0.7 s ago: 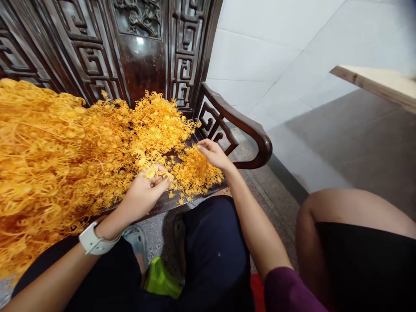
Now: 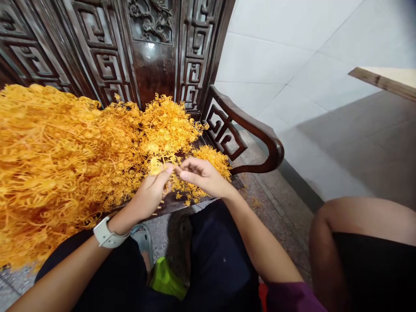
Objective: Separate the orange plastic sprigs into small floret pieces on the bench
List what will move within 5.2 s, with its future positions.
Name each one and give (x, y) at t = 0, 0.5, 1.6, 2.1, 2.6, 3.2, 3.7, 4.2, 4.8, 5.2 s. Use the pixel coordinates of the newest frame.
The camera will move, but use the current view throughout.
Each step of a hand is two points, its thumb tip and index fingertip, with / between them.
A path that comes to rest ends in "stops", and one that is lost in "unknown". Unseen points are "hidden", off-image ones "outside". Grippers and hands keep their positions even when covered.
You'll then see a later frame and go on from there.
orange plastic sprig: (162, 166) (161, 163) (165, 175) (164, 171) (120, 140) (168, 168) (174, 169) (168, 171) (147, 153) (177, 165)
left hand: (173, 167)/(180, 176) (168, 160)/(177, 162) (176, 168)/(172, 171) (172, 173)/(167, 171) (148, 151)/(140, 151) (174, 173)/(170, 154) (177, 172)/(173, 167) (180, 166)/(169, 168) (157, 156)/(153, 156) (173, 174)/(175, 172)
right hand: (179, 175)/(183, 177) (178, 162)/(185, 172) (175, 179)/(187, 180) (173, 181)/(186, 185) (153, 247)/(162, 253) (171, 174)/(180, 182) (178, 176)/(185, 181) (177, 177)/(177, 184) (181, 197)/(183, 197) (183, 174)/(185, 174)

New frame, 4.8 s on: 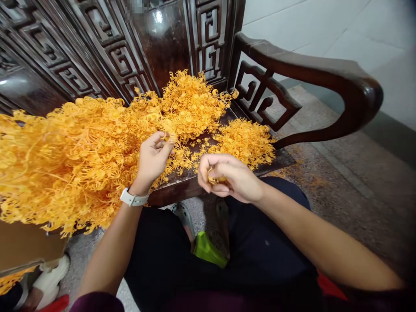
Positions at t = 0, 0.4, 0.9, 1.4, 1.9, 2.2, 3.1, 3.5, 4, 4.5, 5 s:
orange plastic sprig: (168, 139) (198, 145) (196, 147) (197, 152) (193, 149) (201, 145) (183, 148) (193, 155) (201, 162) (202, 172) (206, 196)
left hand: (178, 140)/(173, 141) (196, 156)/(198, 154) (194, 143)/(194, 149) (199, 145)/(194, 153) (184, 136)/(187, 148) (204, 149)/(203, 159) (184, 150)/(170, 162) (195, 158)/(186, 171) (208, 170)/(195, 181) (205, 174)/(201, 179) (208, 189)/(199, 191)
right hand: (206, 178)/(207, 178) (206, 154)/(209, 154) (208, 147)/(217, 156) (202, 163)/(205, 173) (203, 157)/(205, 165) (203, 156)/(201, 160) (219, 139)/(231, 158) (219, 139)/(214, 134) (198, 166)/(205, 161) (205, 152)/(221, 161) (253, 110)/(264, 118)

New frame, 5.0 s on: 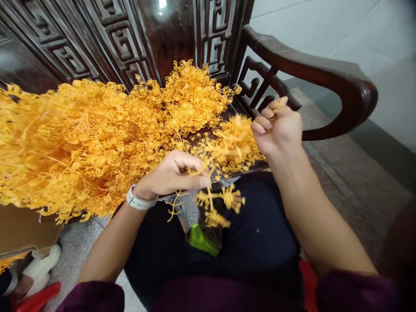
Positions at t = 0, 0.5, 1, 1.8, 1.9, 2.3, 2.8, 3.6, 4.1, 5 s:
orange plastic sprig: (208, 184) (195, 148) (195, 147) (203, 147) (204, 148) (207, 145) (197, 147) (195, 149) (199, 150) (200, 144)
left hand: (211, 177)/(202, 180) (198, 146)/(192, 146) (193, 145)/(200, 141) (207, 151)/(204, 157) (210, 151)/(198, 160) (216, 151)/(198, 162) (210, 154)/(188, 166) (211, 152)/(193, 161) (211, 153)/(195, 163) (212, 149)/(206, 157)
right hand: (256, 104)/(267, 113) (219, 142)/(219, 135) (230, 115)/(234, 131) (212, 141)/(216, 146) (212, 140)/(216, 146) (223, 131)/(227, 140) (271, 107)/(272, 115) (267, 127)/(260, 125) (261, 132)/(262, 128) (208, 151)/(213, 158)

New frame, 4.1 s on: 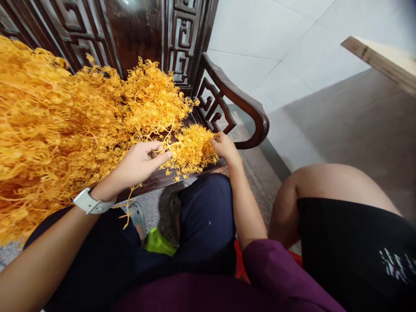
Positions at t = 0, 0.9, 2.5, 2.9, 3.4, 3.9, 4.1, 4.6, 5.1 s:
orange plastic sprig: (160, 151) (161, 145) (154, 147) (137, 135) (150, 148) (152, 152) (153, 154) (161, 160) (175, 141)
left hand: (172, 154)/(156, 163) (173, 150)/(167, 157) (163, 151)/(154, 160) (154, 141)/(147, 150) (165, 146)/(157, 161) unknown
right hand: (212, 140)/(213, 137) (168, 151)/(173, 159) (163, 139)/(166, 142) (209, 124)/(208, 129) (207, 146)/(210, 142) (210, 140)/(210, 138) (197, 144)/(196, 145) (170, 164)/(172, 168) (205, 139)/(204, 146)

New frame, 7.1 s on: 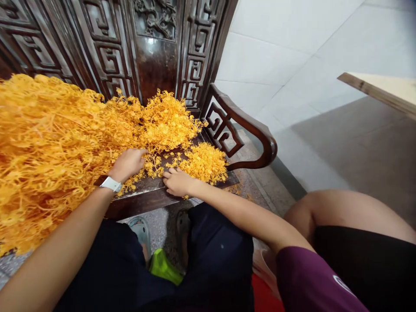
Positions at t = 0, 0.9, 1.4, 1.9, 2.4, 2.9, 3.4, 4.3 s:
left hand: (144, 158)/(148, 152) (145, 159)/(148, 154) (144, 160)/(149, 154) (155, 165)/(154, 164) (154, 161)/(152, 163) (148, 147)/(152, 146) unknown
right hand: (167, 189)/(166, 183) (169, 176)/(169, 176) (168, 176)/(163, 175) (167, 172)/(165, 173) (188, 158)/(187, 160) (163, 181)/(160, 177) (179, 169)/(176, 170) (158, 139)/(158, 141)

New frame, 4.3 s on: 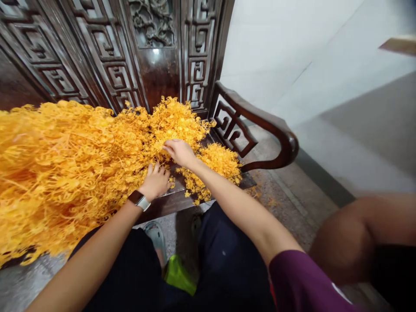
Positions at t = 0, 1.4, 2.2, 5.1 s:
orange plastic sprig: (162, 151) (159, 70) (188, 156) (175, 149)
left hand: (174, 181)/(169, 174) (166, 181)/(167, 171) (180, 175)/(179, 144) (186, 166)/(183, 167)
right hand: (164, 145)/(165, 147) (150, 46)/(161, 66) (162, 103)/(161, 117) unknown

